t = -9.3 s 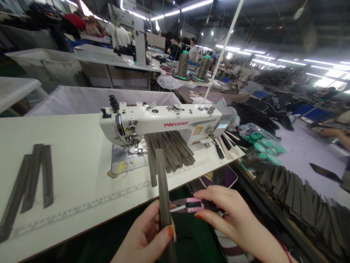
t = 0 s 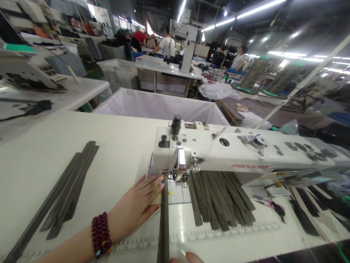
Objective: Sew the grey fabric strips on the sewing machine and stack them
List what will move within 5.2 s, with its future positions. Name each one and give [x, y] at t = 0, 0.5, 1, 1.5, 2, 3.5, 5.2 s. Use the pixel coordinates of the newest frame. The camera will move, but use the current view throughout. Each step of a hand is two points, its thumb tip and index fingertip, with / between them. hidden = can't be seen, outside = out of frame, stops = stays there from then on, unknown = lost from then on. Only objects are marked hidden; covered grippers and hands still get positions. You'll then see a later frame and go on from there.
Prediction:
grey fabric strip: [165, 223] [166, 220] [167, 215] [168, 200] [166, 187] [158, 165] outside
left hand: [156, 202]/[166, 186] [156, 202]/[166, 187] [160, 196]/[166, 180] [160, 195]/[166, 178] [161, 195]/[166, 178] [155, 174]/[165, 170] outside

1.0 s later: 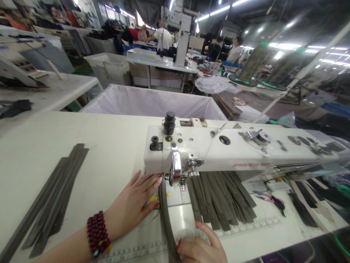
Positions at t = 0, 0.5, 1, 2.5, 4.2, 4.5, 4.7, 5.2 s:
grey fabric strip: [166, 219] [166, 203] [163, 189] [154, 166] outside outside hidden hidden
left hand: [157, 199]/[164, 181] [158, 197]/[164, 179] [158, 197]/[163, 179] [151, 176]/[162, 172] outside outside unknown

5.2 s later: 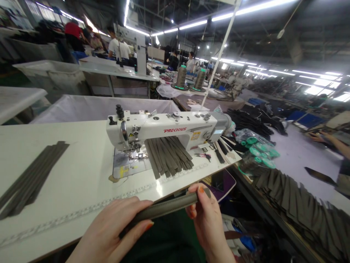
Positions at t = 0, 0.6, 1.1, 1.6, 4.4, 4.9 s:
grey fabric strip: [161, 209] [158, 210] [152, 219] [160, 210] [165, 229] [156, 229]
left hand: [147, 227]/[149, 204] [148, 226]/[148, 206] [148, 231]/[156, 209] [156, 215]/[161, 204] [162, 232]/[170, 217] [157, 233]/[160, 228]
right hand: [200, 187]/[191, 191] [193, 186]/[189, 188] [165, 204]/[159, 215] [178, 194]/[174, 206] [203, 200]/[199, 213] [167, 212]/[166, 215]

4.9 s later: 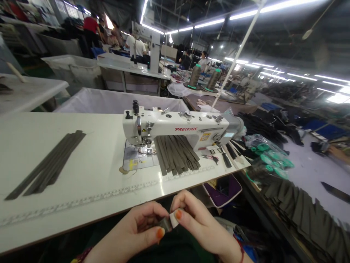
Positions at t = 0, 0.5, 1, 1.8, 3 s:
left hand: [167, 229]/[169, 225] [165, 224]/[166, 215] [168, 222]/[168, 218] [167, 223]/[165, 221] [171, 224]/[169, 221]
right hand: [177, 210]/[175, 214] [173, 210]/[171, 210] [174, 211]/[173, 210] [173, 216]/[171, 216] [178, 218]/[175, 219]

